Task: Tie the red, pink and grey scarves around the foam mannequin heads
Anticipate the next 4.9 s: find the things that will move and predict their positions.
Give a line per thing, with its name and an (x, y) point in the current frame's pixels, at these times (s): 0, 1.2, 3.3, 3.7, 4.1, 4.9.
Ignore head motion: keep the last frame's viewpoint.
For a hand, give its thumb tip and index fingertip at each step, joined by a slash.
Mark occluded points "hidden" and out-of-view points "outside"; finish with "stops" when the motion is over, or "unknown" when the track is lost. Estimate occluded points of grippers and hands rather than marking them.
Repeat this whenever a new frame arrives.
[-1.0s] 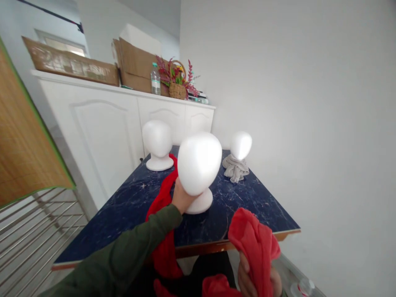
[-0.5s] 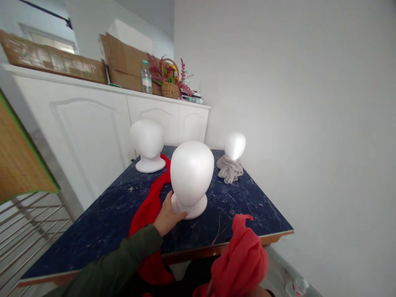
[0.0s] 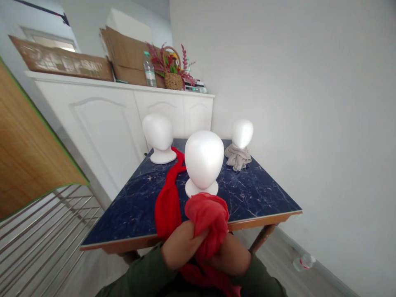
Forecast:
pink scarf: (209, 224) (201, 241) (212, 201) (203, 203) (189, 198) (189, 197)
left hand: (210, 231)/(214, 224) (181, 217)/(192, 216) (194, 196)/(190, 180) (190, 194)/(192, 199) (190, 198)/(192, 201) (190, 194)/(197, 192)

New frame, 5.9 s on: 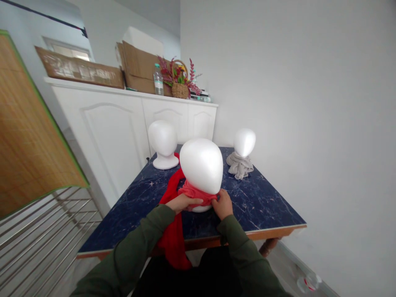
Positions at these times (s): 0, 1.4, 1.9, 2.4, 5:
white foam mannequin head: (201, 169) (264, 159) (258, 156) (253, 154) (260, 157)
white foam mannequin head: (163, 142) (163, 142) (163, 142) (163, 142) (178, 154)
pink scarf: (198, 196) (247, 179) (245, 174) stops
left hand: (201, 201)/(204, 195) (218, 192)/(217, 185) (215, 196)/(217, 190) (202, 184)/(203, 178) (183, 175)/(175, 168)
right hand: (214, 199)/(214, 196) (252, 185)/(253, 185) unknown

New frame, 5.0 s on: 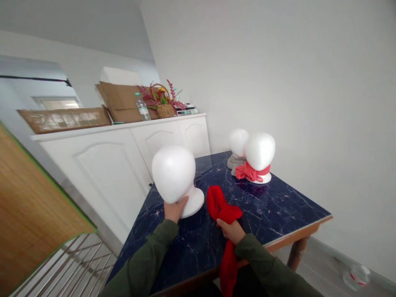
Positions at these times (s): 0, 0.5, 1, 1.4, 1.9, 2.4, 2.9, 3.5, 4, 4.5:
white foam mannequin head: (175, 178) (198, 193) (200, 196) stops
red scarf: hidden outside outside outside outside (231, 230) (218, 241) (211, 247) (211, 237) (213, 236)
left hand: (186, 198)/(177, 192) (209, 212)/(190, 202) (217, 294)/(201, 259) outside unknown

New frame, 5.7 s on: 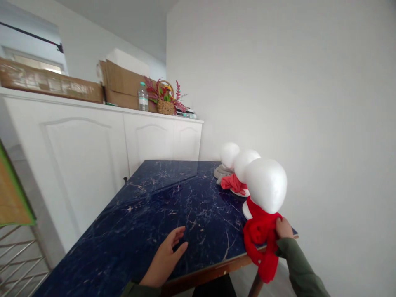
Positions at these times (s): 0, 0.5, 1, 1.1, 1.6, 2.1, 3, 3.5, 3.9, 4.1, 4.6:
left hand: (185, 242)/(185, 229) (186, 242)/(187, 230) (184, 241)/(187, 230) (185, 242)/(188, 233) (186, 243)/(191, 240) (186, 243)/(190, 241) (187, 250)/(191, 244) stops

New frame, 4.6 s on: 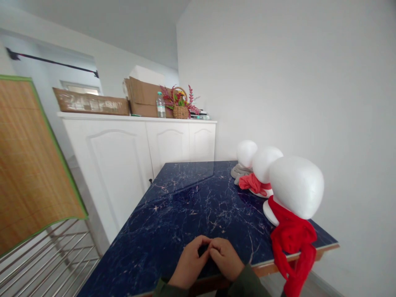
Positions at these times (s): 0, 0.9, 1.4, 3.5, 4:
white foam mannequin head: (295, 190) (295, 190) (295, 190) (289, 189) (275, 170)
red scarf: (293, 235) (293, 235) (293, 235) (286, 241) (261, 228)
left hand: (210, 249)/(214, 242) (210, 252)/(214, 245) (210, 249)/(214, 243) (211, 249)/(215, 243) (219, 229)/(219, 216)
right hand: (213, 251)/(210, 258) (212, 252)/(212, 259) (220, 248)/(214, 249) (306, 223)/(300, 224) (273, 210)/(266, 209)

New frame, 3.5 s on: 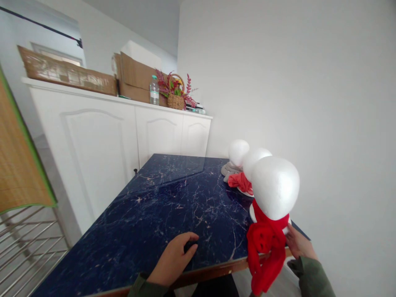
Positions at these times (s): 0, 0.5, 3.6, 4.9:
white foam mannequin head: (275, 191) (264, 172) (203, 164) (151, 148)
red scarf: (267, 239) (245, 226) (208, 207) (201, 195)
left hand: (195, 245)/(199, 239) (204, 225)/(206, 213) (170, 181)/(163, 174) (162, 165)/(149, 165)
right hand: (286, 224)/(281, 224) (259, 210)/(252, 208) (228, 182)/(224, 188) (204, 201)/(199, 195)

